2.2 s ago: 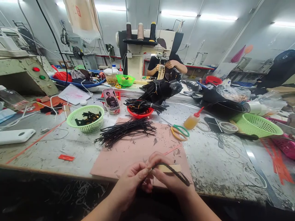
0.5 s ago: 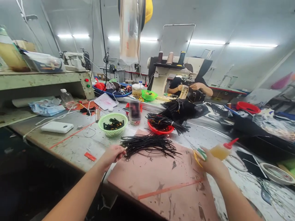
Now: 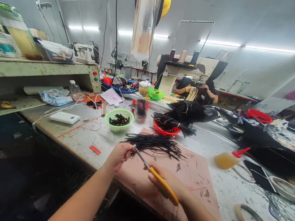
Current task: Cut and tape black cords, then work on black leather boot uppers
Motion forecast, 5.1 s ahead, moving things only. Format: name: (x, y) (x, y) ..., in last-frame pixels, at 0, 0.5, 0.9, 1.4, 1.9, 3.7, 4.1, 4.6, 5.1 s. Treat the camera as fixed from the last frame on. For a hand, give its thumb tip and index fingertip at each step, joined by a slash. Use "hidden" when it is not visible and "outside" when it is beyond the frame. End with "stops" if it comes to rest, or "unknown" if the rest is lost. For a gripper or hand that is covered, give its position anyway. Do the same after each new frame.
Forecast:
roll of masking tape: (250, 214) (250, 214) (250, 214) (250, 214) hidden (254, 207) (211, 200) (198, 205) (200, 201)
yellow and green scissors: (156, 176) (144, 172) (152, 169) (208, 182) (229, 178) (218, 162) stops
long black braided cord: (130, 149) (125, 149) (130, 156) (164, 181) (169, 184) hidden (188, 183) (174, 175) (174, 174)
left hand: (133, 146)/(134, 151) (128, 145)/(129, 149) (134, 156)/(135, 159) (158, 187)/(157, 191) (148, 192)/(142, 198) unknown
right hand: (147, 176)/(145, 173) (139, 170)/(138, 170) (144, 170)/(144, 155) (183, 178)/(181, 163) (216, 180)/(213, 167) (241, 191)/(249, 202) (194, 195)/(197, 196) (170, 188)/(169, 190) (174, 185)/(176, 187)

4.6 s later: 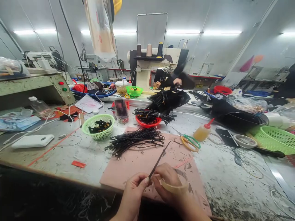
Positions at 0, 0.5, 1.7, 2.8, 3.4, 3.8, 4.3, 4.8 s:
roll of masking tape: (175, 182) (174, 179) (174, 180) (176, 181) (204, 176) (221, 173) (220, 179) (220, 179)
long black braided cord: (156, 165) (154, 164) (162, 165) (174, 174) (185, 160) (100, 169) (97, 168) (107, 157)
left hand: (151, 177)/(152, 179) (153, 174)/(151, 175) (154, 176)/(152, 181) (159, 180)/(157, 188) (150, 164)/(148, 168) (116, 143)/(113, 147) (115, 146)/(111, 150) (115, 148)/(114, 153)
right hand: (154, 177)/(153, 179) (154, 173)/(157, 174) (156, 175)/(155, 177) (157, 176)/(156, 180) (189, 167)/(182, 161) (211, 155)/(214, 158) (166, 139)/(161, 137) (188, 143)/(186, 136)

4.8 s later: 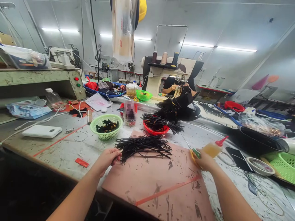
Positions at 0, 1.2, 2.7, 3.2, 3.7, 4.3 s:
yellow and green scissors: (194, 154) (142, 182) hidden hidden hidden hidden
long black braided cord: (113, 160) (96, 170) hidden hidden outside (39, 142)
left hand: (123, 152)/(121, 156) (122, 157)/(122, 159) outside outside (55, 154)/(64, 157) (76, 137)/(77, 135)
right hand: (196, 158)/(195, 149) (133, 180)/(132, 179) unknown

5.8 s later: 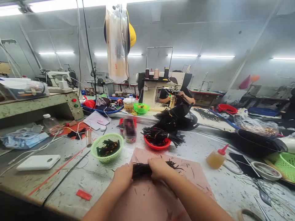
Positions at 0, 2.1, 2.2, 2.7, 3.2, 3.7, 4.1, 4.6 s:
bundle of cut black cords: (143, 170) hidden (167, 203) (152, 219) outside outside outside outside
right hand: (153, 177)/(150, 167) (254, 214)/(228, 162) outside/(237, 180) outside (217, 200)/(210, 200) (168, 204)/(163, 197) (164, 177)/(160, 178) (164, 194)/(171, 191)

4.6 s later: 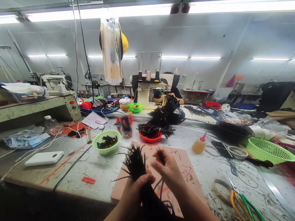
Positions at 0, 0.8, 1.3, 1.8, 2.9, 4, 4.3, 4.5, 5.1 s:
bundle of cut black cords: (143, 183) (144, 183) (144, 184) (146, 186) (149, 186) stops
left hand: (149, 175)/(151, 179) (150, 173)/(148, 189) (150, 170)/(150, 172) (149, 169)/(150, 175) (154, 175)/(153, 179) (150, 170)/(148, 171) (152, 173)/(149, 184) (149, 170)/(148, 187) (148, 171)/(151, 172)
right hand: (148, 160)/(154, 160) (149, 156)/(150, 159) (154, 158)/(152, 162) (148, 157)/(148, 161) (149, 156)/(151, 160) (157, 158)/(155, 155) (144, 164)/(146, 162) (146, 158)/(148, 167) (152, 153)/(152, 161)

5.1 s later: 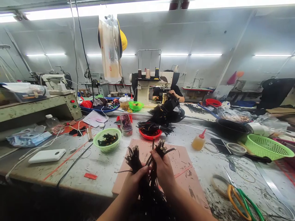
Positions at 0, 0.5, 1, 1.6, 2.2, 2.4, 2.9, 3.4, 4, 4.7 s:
bundle of cut black cords: (147, 180) (149, 183) (149, 188) (147, 176) (146, 175) (146, 176) (147, 176) (148, 176) (150, 176) (148, 175)
left hand: (148, 166)/(150, 167) (144, 167)/(146, 161) (128, 153)/(127, 157) (143, 158)/(143, 174) (151, 165)/(144, 181) (148, 164)/(144, 182) (145, 160)/(145, 160) (146, 163)/(146, 167) (149, 167)/(149, 163) (145, 161)/(146, 157)
right hand: (152, 149)/(151, 157) (158, 146)/(161, 154) (165, 150)/(166, 151) (145, 154)/(149, 151) (141, 162)/(140, 163) (144, 157)/(142, 162) (149, 152)/(148, 159) (145, 154)/(145, 156) (142, 159)/(145, 156) (150, 151)/(147, 156)

